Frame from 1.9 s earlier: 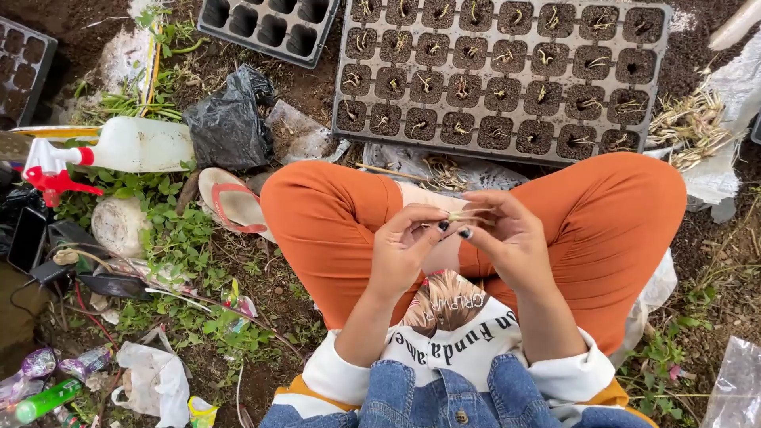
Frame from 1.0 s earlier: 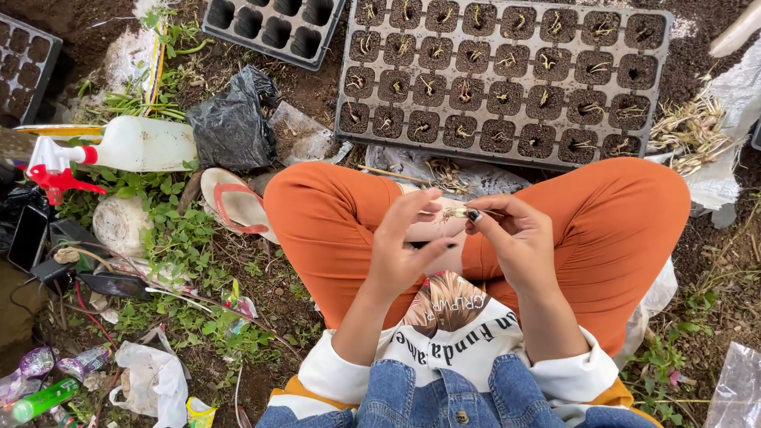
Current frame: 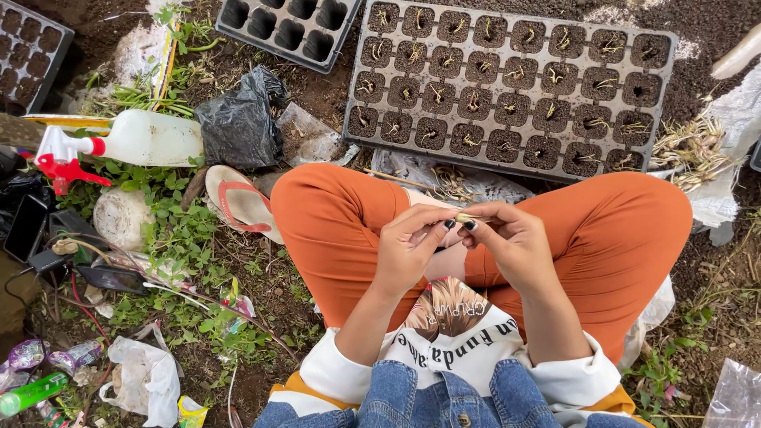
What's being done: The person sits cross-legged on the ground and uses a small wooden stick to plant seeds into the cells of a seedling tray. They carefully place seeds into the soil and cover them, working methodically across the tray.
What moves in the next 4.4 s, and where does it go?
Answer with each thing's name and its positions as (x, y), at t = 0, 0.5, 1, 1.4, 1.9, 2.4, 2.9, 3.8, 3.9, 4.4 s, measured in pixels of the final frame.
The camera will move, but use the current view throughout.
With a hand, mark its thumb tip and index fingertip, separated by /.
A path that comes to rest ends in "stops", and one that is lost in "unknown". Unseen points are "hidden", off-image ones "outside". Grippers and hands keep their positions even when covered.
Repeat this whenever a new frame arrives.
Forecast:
right hand: (469, 221)/(464, 211) (476, 219)/(466, 226) (473, 215)/(467, 206) (472, 222)/(474, 200) (480, 224)/(470, 217) (481, 223)/(473, 219) (482, 228)/(476, 225) (487, 227)/(479, 218) stops

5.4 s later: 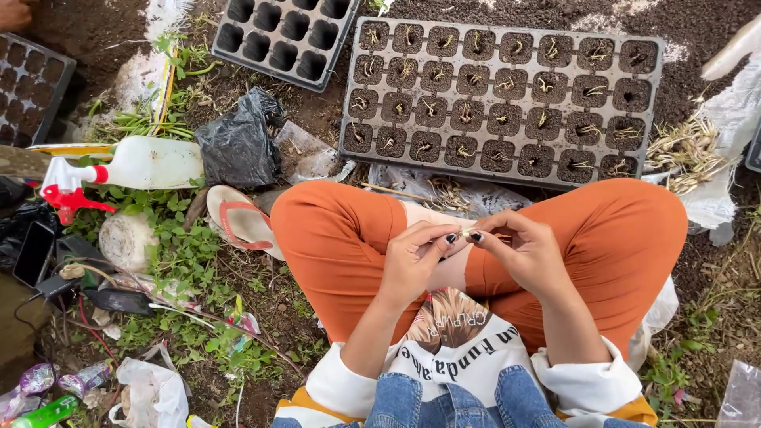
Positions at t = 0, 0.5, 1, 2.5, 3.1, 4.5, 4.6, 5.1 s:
small sprouted seed clove: (467, 233) (462, 234) (460, 236) (665, 98) (628, 87) (633, 95) stops
left hand: (446, 236)/(456, 227) (444, 233)/(453, 225) (446, 228)/(446, 252) (404, 208)/(414, 213) (397, 197)/(407, 203) (387, 196)/(401, 201) (381, 195)/(394, 193) (347, 189)/(352, 170)
right hand: (479, 234)/(482, 233) (474, 242)/(470, 227) (478, 236)/(472, 237) (685, 104)/(687, 88) (640, 87)/(635, 82) (697, 263)/(719, 246) (668, 268)/(692, 253) (700, 229)/(696, 230)

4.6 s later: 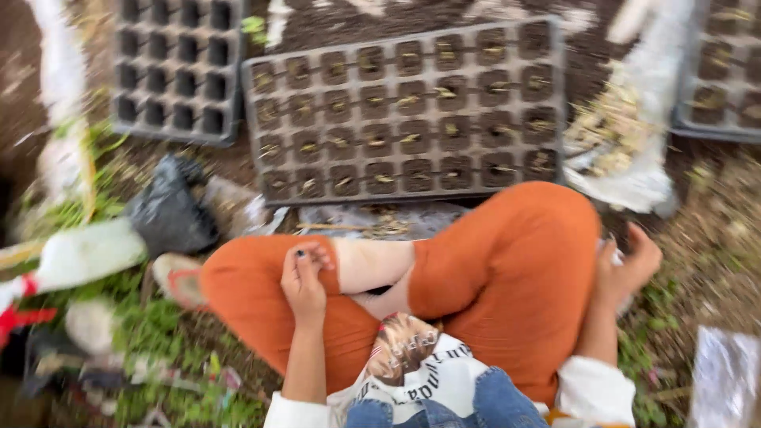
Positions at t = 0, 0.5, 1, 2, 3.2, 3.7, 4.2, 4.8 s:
thin wooden stick: (334, 227) (334, 227) (328, 223) (353, 189) (307, 203) (305, 218) (312, 215) (349, 211)
left hand: (302, 255)/(317, 248) (262, 261)/(260, 244) (305, 262)/(296, 266) (300, 256)/(294, 262) stops
right hand: (613, 243)/(631, 225) (629, 203)/(627, 204) (338, 223)/(335, 218) (356, 196)/(348, 188) (317, 210)/(299, 201) (315, 223)/(298, 220) (323, 220)/(305, 217) (355, 217)/(340, 213)

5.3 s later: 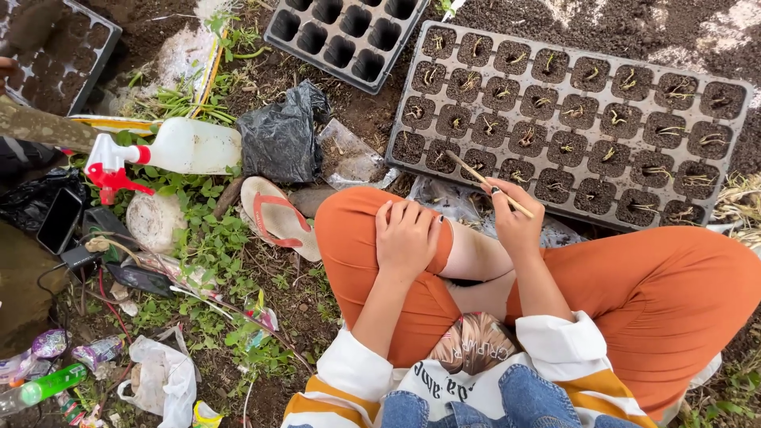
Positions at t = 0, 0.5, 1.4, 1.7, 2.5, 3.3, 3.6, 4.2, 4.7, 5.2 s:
thin wooden stick: (489, 183) (482, 174) (520, 210) (517, 210) (519, 194) (524, 211) (516, 215) (534, 227) (544, 229) (554, 215)
left hand: (441, 214)/(427, 218) (439, 215)/(427, 219) (438, 214)/(426, 219) (438, 215)/(426, 219) (436, 216)/(425, 219) (433, 212)/(424, 214) (436, 211)/(427, 215) (458, 208)/(453, 200) stops
right hand: (501, 193)/(488, 180) (493, 182)/(480, 171) (528, 219)/(516, 210) (527, 219)/(515, 210) (528, 202)/(513, 189) (533, 219)/(518, 206) (525, 222)/(511, 211) (540, 235)/(530, 222) (548, 235)/(538, 224) (559, 225)/(550, 210)

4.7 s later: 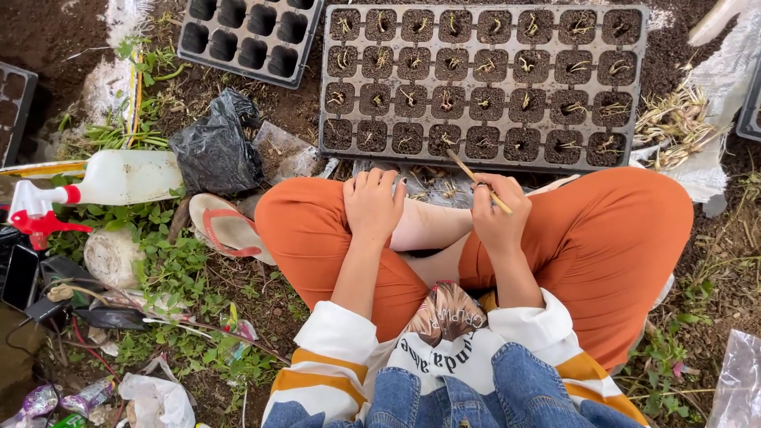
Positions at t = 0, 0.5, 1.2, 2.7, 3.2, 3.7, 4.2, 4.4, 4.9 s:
thin wooden stick: (479, 182) (485, 167) (481, 162) (519, 179) (525, 164) (518, 168) (517, 167) (513, 167) (511, 181)
right hand: (484, 187)/(473, 178) (492, 175)/(480, 162) (488, 170)/(476, 157) (524, 185)/(515, 177) (529, 174)/(521, 162) (525, 177)/(516, 169) (523, 175)/(514, 165) (519, 175)/(510, 170) (519, 187)/(505, 182)

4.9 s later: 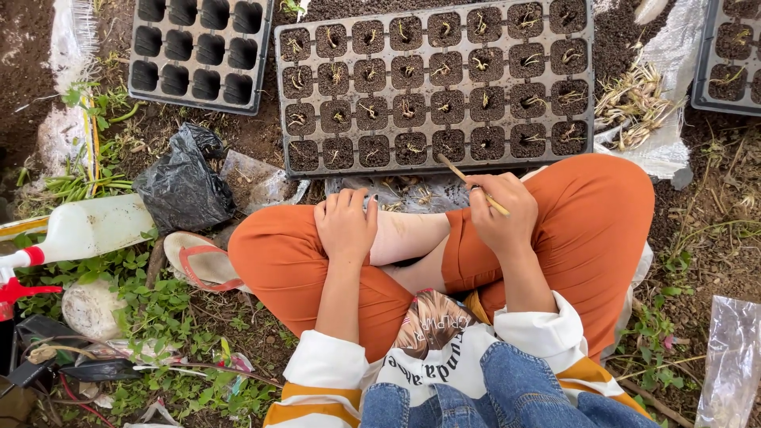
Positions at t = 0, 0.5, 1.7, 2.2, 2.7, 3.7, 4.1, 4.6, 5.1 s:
thin wooden stick: (472, 184) (477, 183) (464, 176) (464, 171) (468, 169) (483, 167) (476, 163) (563, 142) (526, 181)
left hand: (372, 198)/(365, 192) (373, 197)/(366, 192) (374, 196)/(366, 192) (375, 197)/(367, 192) (376, 196)/(367, 191) (374, 195)/(368, 190) (375, 195)/(368, 188) (383, 193)/(377, 184) (387, 196)/(382, 189)
right hand: (481, 190)/(467, 187) (485, 188)/(472, 185) (473, 183)/(461, 173) (475, 181)/(464, 169) (476, 181)/(466, 168) (489, 175)/(479, 163) (483, 173)/(473, 160) (571, 151)/(556, 138) (533, 195)/(524, 185)

